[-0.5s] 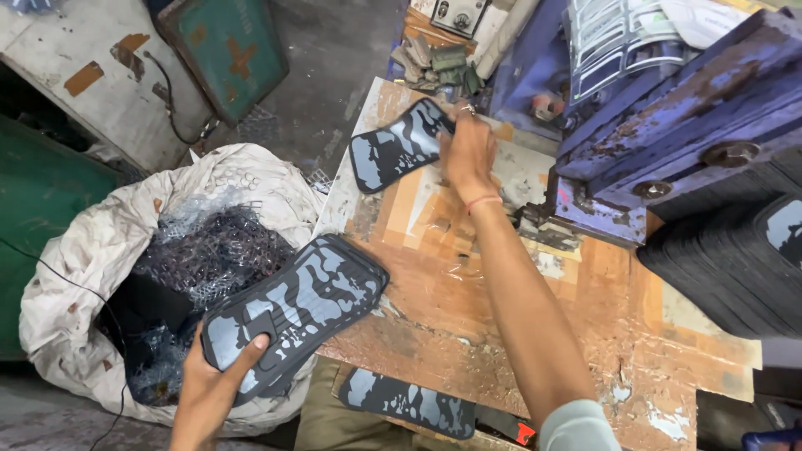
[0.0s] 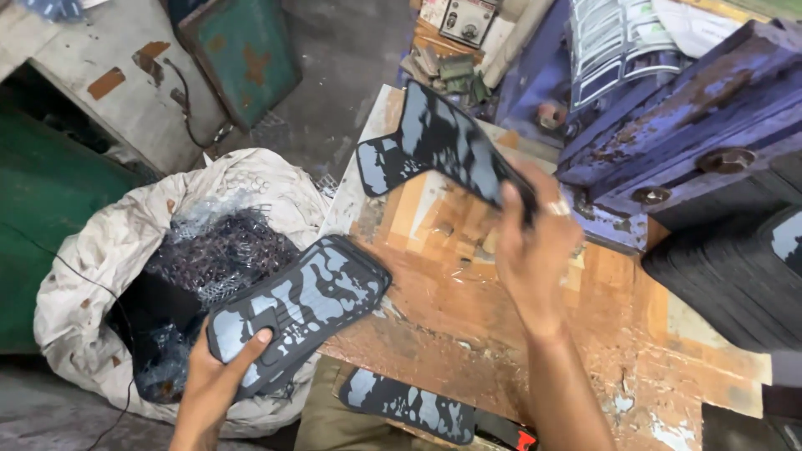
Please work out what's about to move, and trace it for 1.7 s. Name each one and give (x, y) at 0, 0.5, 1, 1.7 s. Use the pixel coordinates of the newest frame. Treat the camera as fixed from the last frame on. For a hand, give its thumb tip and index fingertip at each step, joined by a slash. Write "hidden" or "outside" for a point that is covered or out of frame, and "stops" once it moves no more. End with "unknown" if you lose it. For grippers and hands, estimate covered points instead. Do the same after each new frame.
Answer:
stack of black camouflage-pattern pads: (298, 313) (312, 250) (408, 151) (416, 136)
black camouflage-pattern pad: (464, 150) (524, 361) (527, 368) (606, 365)
left hand: (266, 336)/(250, 315) (269, 265)/(260, 224) (383, 152)/(356, 139) (399, 155)/(348, 145)
right hand: (509, 184)/(516, 166) (566, 367)/(575, 353) (572, 364)/(585, 340) (664, 385)/(710, 374)

